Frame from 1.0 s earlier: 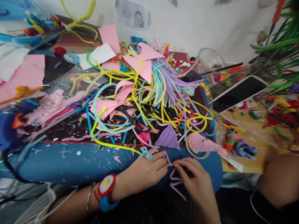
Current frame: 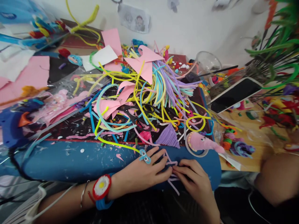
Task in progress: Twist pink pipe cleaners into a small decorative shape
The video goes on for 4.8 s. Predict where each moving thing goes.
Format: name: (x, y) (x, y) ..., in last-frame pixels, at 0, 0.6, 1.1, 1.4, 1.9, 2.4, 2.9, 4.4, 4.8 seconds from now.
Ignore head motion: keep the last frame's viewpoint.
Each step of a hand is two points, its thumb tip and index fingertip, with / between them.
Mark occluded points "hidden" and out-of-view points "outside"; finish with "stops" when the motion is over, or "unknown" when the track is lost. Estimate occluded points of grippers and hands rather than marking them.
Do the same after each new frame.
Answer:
pink zigzag pipe cleaner: (173, 169) (173, 167) (172, 171) (172, 172) (170, 170) (166, 164) (167, 166) (166, 162) (167, 168)
left hand: (161, 174)/(171, 169) (161, 177)/(173, 171) (162, 176)/(173, 171) (163, 177)/(173, 170) (162, 178)/(168, 172) (155, 177)/(169, 175) (155, 176)/(167, 168) (165, 176)/(174, 173) (166, 173)/(161, 172)
right hand: (176, 170)/(173, 169) (177, 173)/(173, 168) (180, 177)/(180, 174) (180, 181)/(179, 181) (173, 174)/(168, 170) (170, 170)/(164, 163) (174, 175)/(169, 163) (169, 172)/(168, 164) (168, 173)/(169, 165)

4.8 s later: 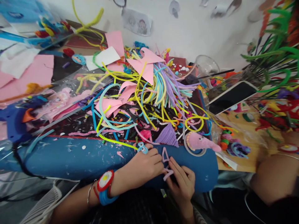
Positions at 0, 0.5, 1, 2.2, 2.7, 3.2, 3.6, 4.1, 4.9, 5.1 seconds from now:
pink zigzag pipe cleaner: (166, 166) (164, 160) (164, 163) (165, 160) (164, 162) (165, 163) (170, 161) (166, 149) (155, 156) (152, 154)
left hand: (165, 170)/(161, 169) (162, 159)/(157, 161) (160, 162)/(160, 163) (160, 173)/(163, 171) (158, 174)/(162, 171) (159, 169)/(162, 169) (163, 175)/(169, 163) (157, 158)/(160, 154) (158, 146)/(157, 153) (153, 142)/(151, 154)
right hand: (167, 170)/(168, 163) (166, 169)/(167, 165) (168, 169)/(165, 165) (170, 172)/(166, 163) (171, 174)/(162, 166) (170, 174)/(165, 169) (172, 165)/(168, 163) (166, 149)/(168, 147) (161, 148)/(160, 145) (156, 146)/(158, 140)

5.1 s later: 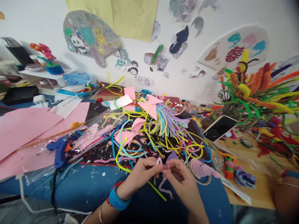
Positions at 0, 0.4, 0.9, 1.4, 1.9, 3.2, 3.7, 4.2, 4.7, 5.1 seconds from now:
pink zigzag pipe cleaner: (164, 177) (158, 179) (159, 185) (163, 178) (165, 175) (166, 188) (161, 179) (163, 180) (161, 172) (159, 173)
left hand: (163, 166)/(162, 178) (161, 165)/(159, 167) (161, 175)/(160, 176) (161, 176)/(160, 178) (171, 187)/(166, 170) (169, 178)/(169, 180) (163, 168)/(163, 170) (165, 181)/(164, 184) (164, 170)/(163, 180) (164, 170)/(162, 180)
right hand: (165, 170)/(166, 165) (161, 167)/(159, 164) (164, 166)/(162, 169) (166, 167)/(164, 172) (169, 168)/(167, 172) (171, 166)/(169, 171) (165, 184)/(164, 184) (170, 182)/(171, 181) (171, 194)/(165, 186) (167, 192)/(156, 184)

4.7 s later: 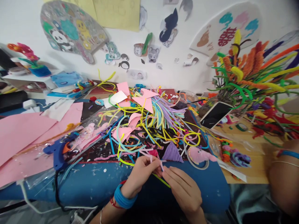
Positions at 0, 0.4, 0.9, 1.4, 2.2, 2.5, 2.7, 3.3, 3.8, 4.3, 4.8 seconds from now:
pink zigzag pipe cleaner: (159, 162) (158, 163) (157, 162) (156, 166) (168, 156) (169, 163) (173, 168) (170, 164) (166, 161) (165, 156) (156, 156)
left hand: (162, 160)/(162, 169) (162, 160)/(161, 169) (161, 162)/(161, 167) (161, 163)/(161, 168) (162, 162)/(160, 159) (159, 164)/(162, 163) (159, 166)/(162, 165) (159, 167)/(163, 169) (165, 171)/(166, 178) (164, 164)/(162, 166) (163, 163)/(161, 165)
right hand: (170, 181)/(163, 175) (166, 179)/(155, 173) (167, 179)/(156, 172) (169, 175)/(163, 175) (166, 167)/(165, 165) (163, 167)/(164, 161) (162, 169)/(163, 162) (168, 166)/(165, 165) (167, 168)/(164, 166) (167, 169)/(166, 163) (170, 168)/(164, 166)

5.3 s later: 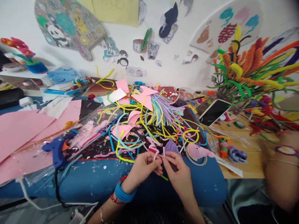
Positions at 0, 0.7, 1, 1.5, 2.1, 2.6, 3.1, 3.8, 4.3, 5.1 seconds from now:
pink zigzag pipe cleaner: (157, 153) (159, 155) (165, 154) (162, 159) (162, 161) (159, 167) (157, 173) (153, 170) (150, 179) (159, 187)
left hand: (163, 161)/(161, 161) (159, 155)/(162, 162) (163, 160)/(165, 170) (168, 169)/(167, 178) (162, 165)/(157, 158) (157, 158)/(158, 160) (160, 160)/(161, 163) (156, 159)/(155, 157) (153, 166)/(154, 157) (155, 172)/(158, 170)
right hand: (164, 159)/(165, 156) (165, 162)/(164, 162) (167, 160)/(167, 161) (166, 158)/(164, 159) (164, 164)/(163, 163) (159, 184)/(155, 165) (156, 173)/(150, 169) (154, 173)/(149, 168) (151, 177)/(147, 176) (150, 200)/(152, 204)

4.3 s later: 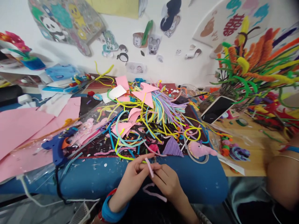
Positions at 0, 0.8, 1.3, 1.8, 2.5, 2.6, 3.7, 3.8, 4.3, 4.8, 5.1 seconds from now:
pink zigzag pipe cleaner: (151, 177) (160, 186) (162, 185) (164, 188) (156, 180) (155, 175) (159, 170) (160, 169) (166, 167) (164, 167) (161, 169)
left hand: (154, 164)/(155, 155) (156, 170)/(159, 168) (159, 172)/(161, 169) (157, 173)/(156, 178) (156, 176)/(156, 180) (155, 176)/(155, 180) (160, 177)/(158, 176) (161, 174)/(158, 173) (158, 167)/(157, 174) (156, 167)/(155, 174) (157, 170)/(156, 179)
right hand: (152, 175)/(148, 174) (151, 198)/(153, 202) (156, 191)/(151, 190) (178, 173)/(158, 182) (158, 175)/(159, 178) (159, 175)/(158, 177) (161, 168)/(159, 173) (162, 165)/(160, 171) (170, 162)/(167, 166) (169, 162)/(159, 167) (161, 166)/(158, 173)

